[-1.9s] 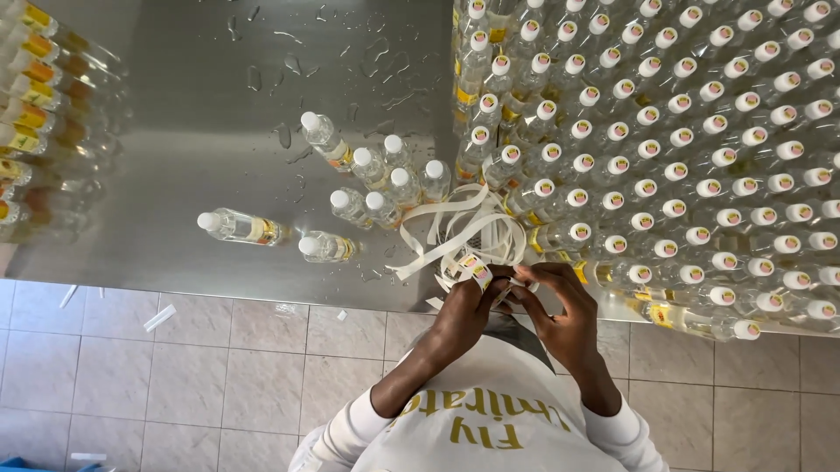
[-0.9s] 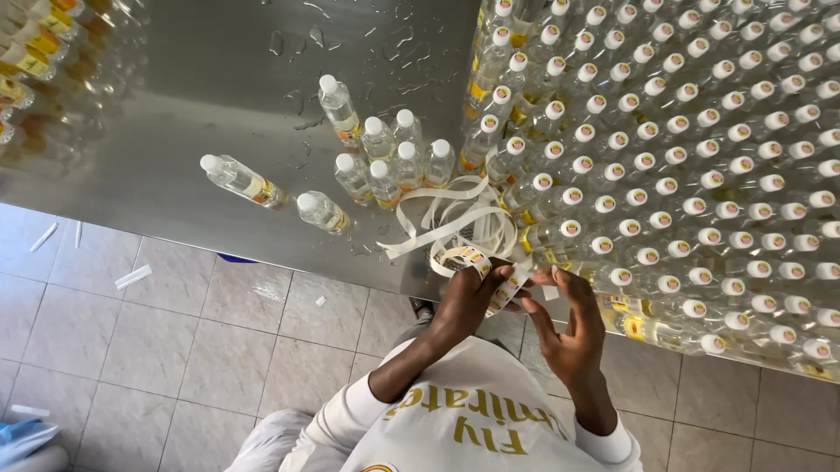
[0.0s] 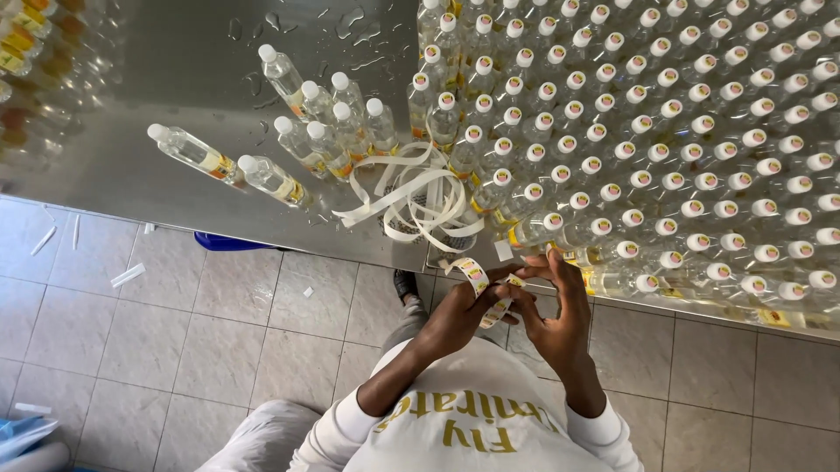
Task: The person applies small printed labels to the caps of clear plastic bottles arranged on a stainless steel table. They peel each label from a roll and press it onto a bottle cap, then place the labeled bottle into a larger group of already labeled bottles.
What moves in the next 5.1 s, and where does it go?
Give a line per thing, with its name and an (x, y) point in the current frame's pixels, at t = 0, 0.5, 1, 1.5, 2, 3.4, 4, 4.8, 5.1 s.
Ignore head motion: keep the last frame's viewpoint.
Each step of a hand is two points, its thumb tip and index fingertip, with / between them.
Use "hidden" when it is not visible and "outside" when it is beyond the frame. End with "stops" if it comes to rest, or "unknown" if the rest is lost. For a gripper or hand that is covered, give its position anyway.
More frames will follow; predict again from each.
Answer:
strip of small printed labels: (475, 275) (481, 288) (457, 294) (416, 283) (348, 252) (350, 173) (354, 159) stops
left hand: (516, 287)/(531, 274) (522, 293)/(520, 305) (493, 297)/(495, 317) (454, 284)/(460, 270) (385, 257)/(398, 263) (378, 165)/(390, 188) (385, 153)/(394, 176) stops
right hand: (513, 288)/(556, 248) (526, 304)/(564, 263) (513, 311)/(537, 274) (463, 290)/(476, 258) (384, 259)/(400, 216) outside outside outside outside

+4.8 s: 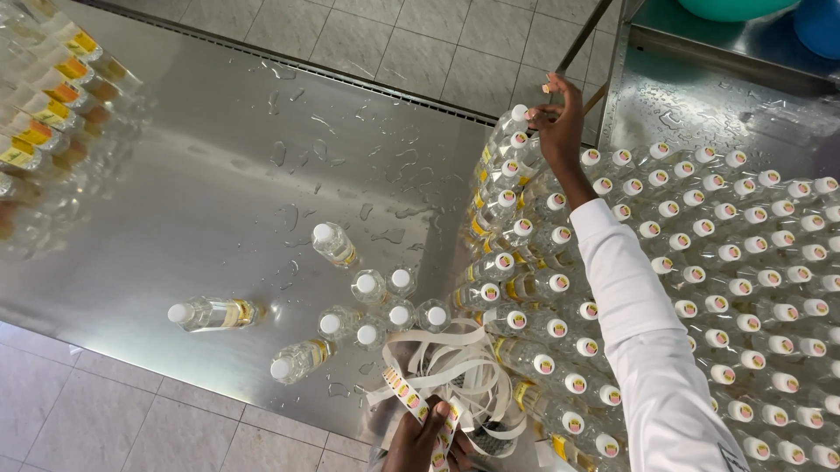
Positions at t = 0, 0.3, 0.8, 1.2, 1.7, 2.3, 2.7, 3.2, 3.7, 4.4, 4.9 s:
strip of small printed labels: (409, 397) (409, 397) (408, 396) (404, 411) (375, 454) (358, 470) outside outside outside outside outside
small round cap sticker: hidden hidden hidden hidden (435, 291) (438, 279) (427, 289) (397, 282) stops
left hand: (448, 400)/(455, 430) (446, 399)/(454, 425) (445, 400)/(456, 425) (438, 417)/(445, 441) (407, 455)/outside outside outside outside outside outside outside
right hand: (529, 111)/(550, 75) (522, 106)/(539, 71) (521, 106)/(538, 59) (494, 170)/(502, 142) (434, 322)/(433, 292) (436, 317)/(436, 278) (422, 294)/(423, 282) (394, 280)/(395, 273) (396, 275)/(399, 267) (386, 300)/(387, 287) outside

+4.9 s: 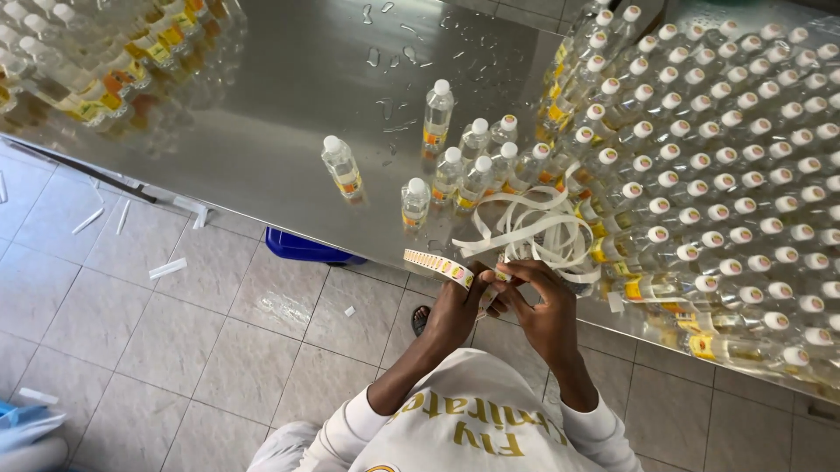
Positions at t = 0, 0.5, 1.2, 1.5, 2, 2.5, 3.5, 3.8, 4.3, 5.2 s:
strip of small printed labels: (455, 271) (482, 343) (435, 271) (398, 216) (397, 189) (429, 177) (458, 187) (450, 189) (440, 191) (418, 196)
left hand: (501, 273)/(506, 271) (518, 350)/(527, 347) (467, 278)/(472, 282) (427, 222)/(443, 208) (429, 199)/(435, 207) (469, 181)/(470, 196) (494, 199)/(481, 231) (479, 197)/(483, 191) (469, 209)/(471, 217) (450, 198)/(450, 221)
right hand: (497, 284)/(499, 263) (527, 355)/(534, 347) (471, 284)/(476, 272) (443, 231)/(460, 210) (433, 198)/(449, 170) (466, 194)/(496, 150) (489, 203)/(516, 160) (489, 201)/(520, 160) (473, 198)/(496, 157) (510, 137)/(520, 104)

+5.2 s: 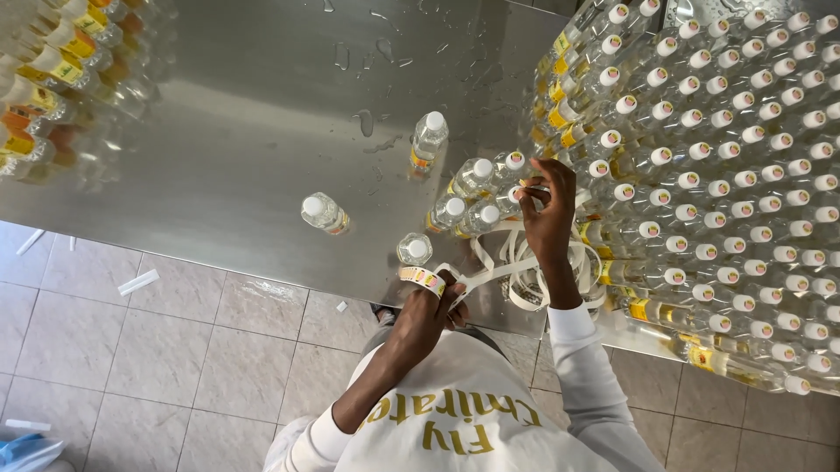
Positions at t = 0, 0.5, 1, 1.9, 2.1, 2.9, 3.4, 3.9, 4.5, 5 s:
strip of small printed labels: (427, 279) (423, 273) (413, 273) (402, 273) (402, 272) (403, 273) (389, 283) (375, 288) (342, 291) (333, 296)
left hand: (465, 286)/(464, 302) (459, 281)/(461, 299) (453, 278)/(455, 306) (437, 280)/(439, 295) (437, 280)/(439, 295) (441, 284)/(443, 298) (420, 290)/(425, 304) (407, 297)/(410, 314) (382, 296)/(386, 309) (375, 304)/(385, 292)
right hand: (523, 191)/(535, 160) (519, 182)/(539, 150) (488, 166)/(502, 131) (491, 166)/(508, 131) (490, 214)/(504, 180) (488, 208)/(500, 177) (455, 205)/(453, 206) (456, 205)/(453, 195) (381, 300)/(379, 282) (374, 299)/(373, 289)

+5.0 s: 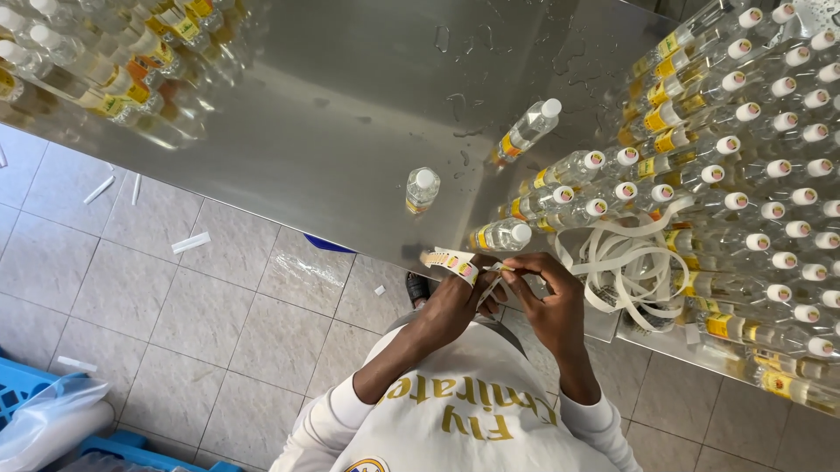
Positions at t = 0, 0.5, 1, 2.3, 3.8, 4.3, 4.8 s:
strip of small printed labels: (458, 265) (463, 259) (479, 266) (489, 265) (497, 263) (475, 258) (463, 259)
small round cap sticker: hidden hidden hidden hidden (538, 270) (533, 253) (521, 230)
small round cap sticker: hidden hidden hidden hidden hidden (561, 216) (545, 194)
left hand: (500, 276)/(501, 268) (503, 266)/(503, 284) (515, 276)/(518, 268) (528, 278)/(519, 281) (530, 283)/(532, 274) (515, 278)/(506, 306) (501, 278)/(498, 308)
right hand: (505, 271)/(506, 261) (508, 278)/(514, 267) (526, 277)/(544, 251) (533, 276)/(571, 231) (541, 278)/(579, 239) (533, 259)/(564, 220) (525, 232)/(546, 195)

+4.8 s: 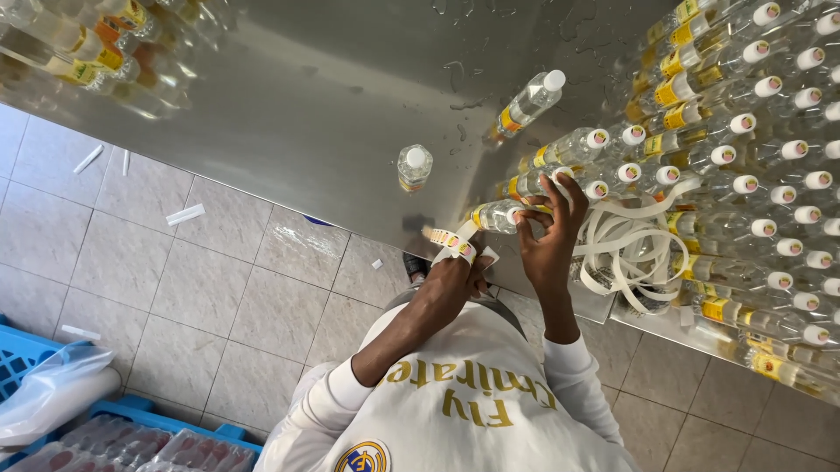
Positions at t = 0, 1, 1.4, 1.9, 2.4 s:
strip of small printed labels: (455, 244) (442, 240) (436, 241) (445, 248) (442, 269)
small round cap sticker: hidden (568, 86) (560, 74) (556, 71) (566, 77)
small round cap sticker: (543, 177) (595, 53) (581, 47) (576, 41) (456, 162)
left hand: (494, 265)/(489, 295) (472, 259)/(469, 276) (462, 252)/(462, 265) (476, 264)/(479, 279) (479, 280)/(474, 286)
right hand: (520, 216)/(544, 178) (573, 90)/(604, 42) (557, 72)/(587, 25) (552, 73)/(585, 13) (456, 159)/(459, 119)

